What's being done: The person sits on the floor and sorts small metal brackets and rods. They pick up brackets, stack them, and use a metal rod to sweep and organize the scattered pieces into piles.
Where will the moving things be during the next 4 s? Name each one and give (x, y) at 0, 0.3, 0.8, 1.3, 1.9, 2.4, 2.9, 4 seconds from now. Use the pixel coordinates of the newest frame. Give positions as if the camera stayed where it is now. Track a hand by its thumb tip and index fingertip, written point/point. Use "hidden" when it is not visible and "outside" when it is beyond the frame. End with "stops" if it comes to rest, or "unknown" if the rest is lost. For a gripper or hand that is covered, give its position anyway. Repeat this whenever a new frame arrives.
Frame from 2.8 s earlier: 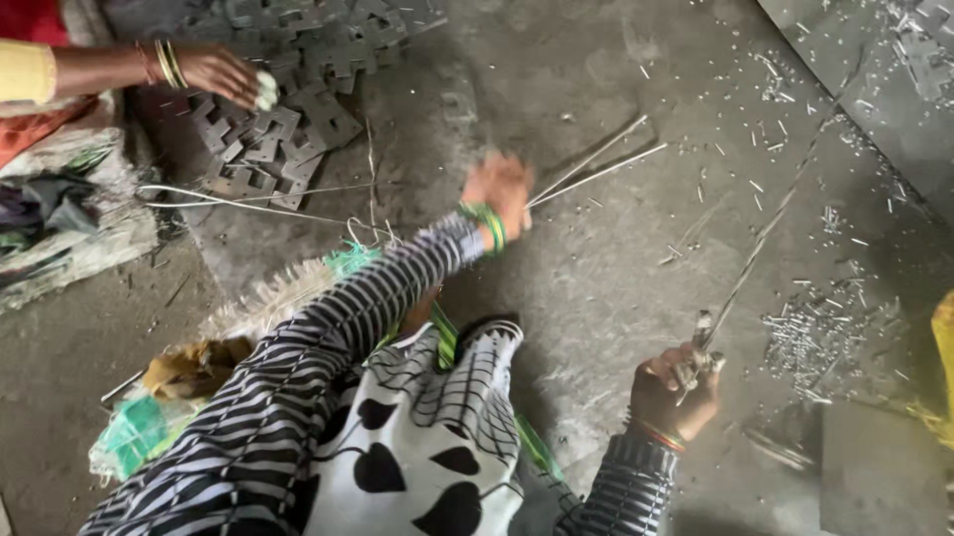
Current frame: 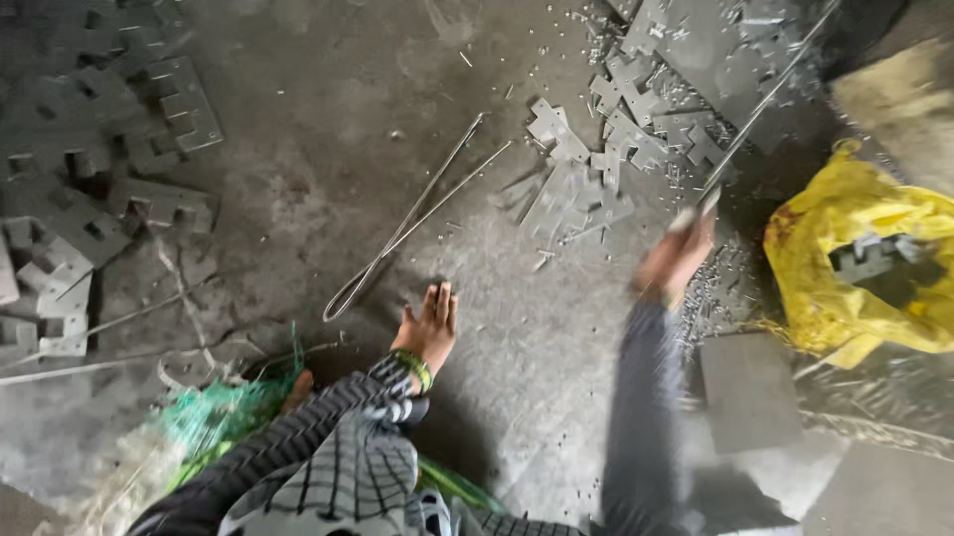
long twisted wire rod: (766, 101) outside (789, 48) (607, 317) (820, 63) (594, 325) (851, 42) (713, 122)
pile of notched metal brackets: (619, 141) (619, 141) (619, 141) (619, 141) (619, 141) (619, 141) (619, 141) (618, 169)
left hand: (440, 328)/(449, 297) (437, 340)/(445, 308) (437, 340)/(444, 309) (449, 321)/(454, 293) (447, 322)/(456, 292) (445, 303)/(454, 274) (445, 330)/(458, 298) (446, 326)/(454, 296)
right hand: (689, 216)/(687, 204) (801, 19)/(813, 25) (771, 118)/(776, 132) (568, 478)/(583, 451) (743, 189)/(747, 191) (530, 493)/(548, 460) (775, 158)/(776, 154) (666, 225)/(670, 236)

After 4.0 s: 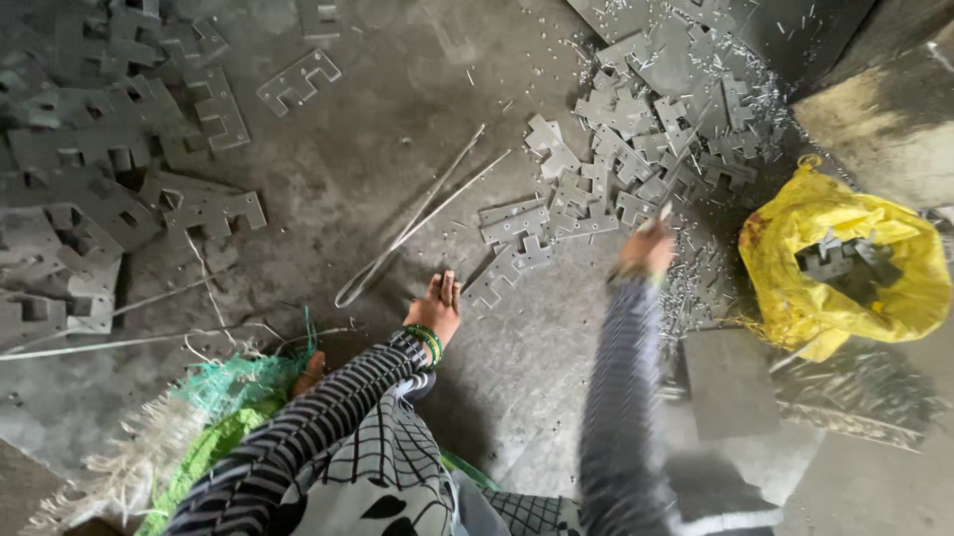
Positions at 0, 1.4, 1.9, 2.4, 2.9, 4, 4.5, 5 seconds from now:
long twisted wire rod: (695, 131) (601, 415) (732, 192) (682, 273) (585, 480) (801, 68) (654, 128) (655, 105)
pile of notched metal brackets: (611, 164) (590, 243) (590, 226) (576, 217) stops
right hand: (650, 222)/(653, 233) outside (689, 287)/(673, 288) (670, 399)/(676, 409) outside (753, 150)/(744, 151) (628, 205)/(627, 194) outside/(754, 4)

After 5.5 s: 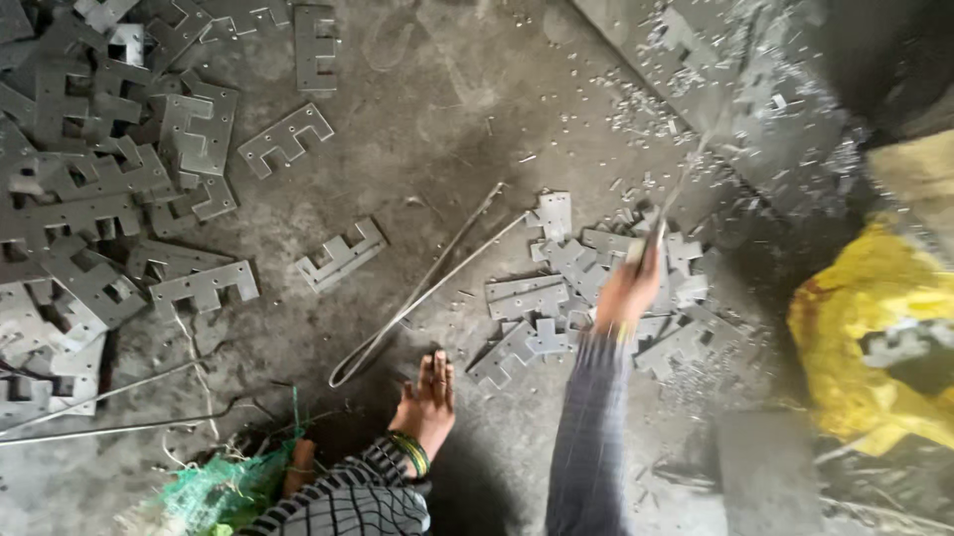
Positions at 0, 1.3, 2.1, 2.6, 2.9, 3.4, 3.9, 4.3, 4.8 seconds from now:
long twisted wire rod: (701, 149) (870, 235) (589, 513) (764, 175) (643, 397) outside (658, 407) outside (492, 314)
left hand: (440, 398)/(447, 364) (439, 380)/(444, 352) (435, 389)/(442, 358) (431, 386)/(442, 354) (441, 375)/(447, 347) (433, 443)/(429, 412) (400, 417)/(395, 392) (391, 364)/(376, 323) (377, 350)/(371, 342)
right hand: (639, 263)/(654, 240) (782, 364)/(769, 351) outside (703, 296)/(706, 298) (605, 518)/(621, 480) outside (628, 509)/(641, 471) outside (464, 404)/(492, 372)

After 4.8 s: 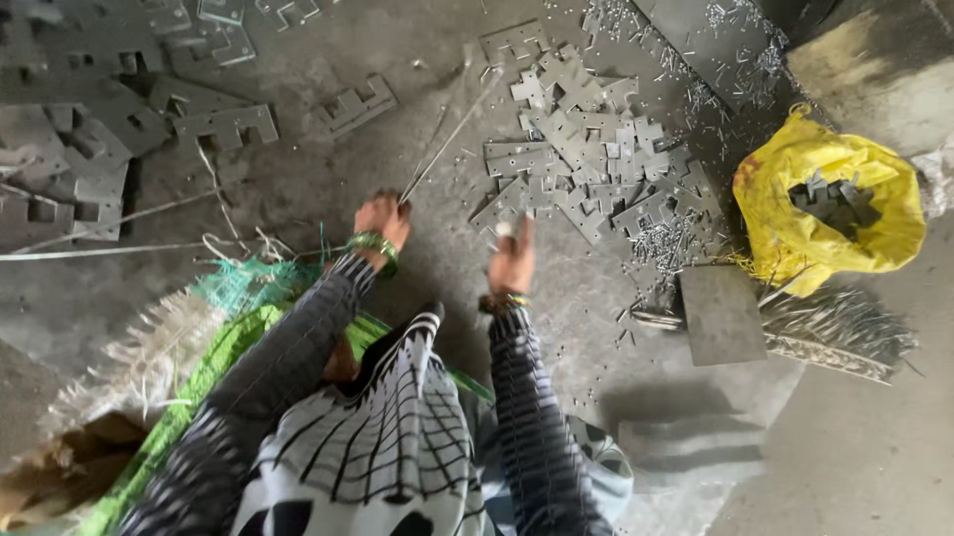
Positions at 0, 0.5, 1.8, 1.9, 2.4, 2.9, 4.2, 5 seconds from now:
long twisted wire rod: (525, 127) (491, 114) (491, 114) (491, 114) (479, 113) (493, 122) (528, 132) (528, 132)
hairpin-shaped wire rod: (435, 149) (467, 200) (572, 167) (593, 175) (623, 167) (692, 229) (691, 205) (554, 202)
pile of notched metal brackets: (581, 141) (581, 141) (581, 141) (580, 171) (583, 176) (589, 205) (559, 215) (552, 208)
left hand: (407, 205)/(399, 202) (458, 238)/(461, 199) (424, 261)/(429, 233) (429, 230)/(428, 202) (399, 197)/(398, 179) (398, 204)/(407, 174) (426, 324)/(445, 306) (442, 279)/(457, 264)
right hand: (492, 231)/(512, 210) (475, 214)/(471, 205) (558, 261)/(566, 237) (566, 254)/(577, 234) (607, 224)/(614, 206) (658, 279)/(673, 261) (637, 252)/(646, 243) (512, 248)/(527, 232)

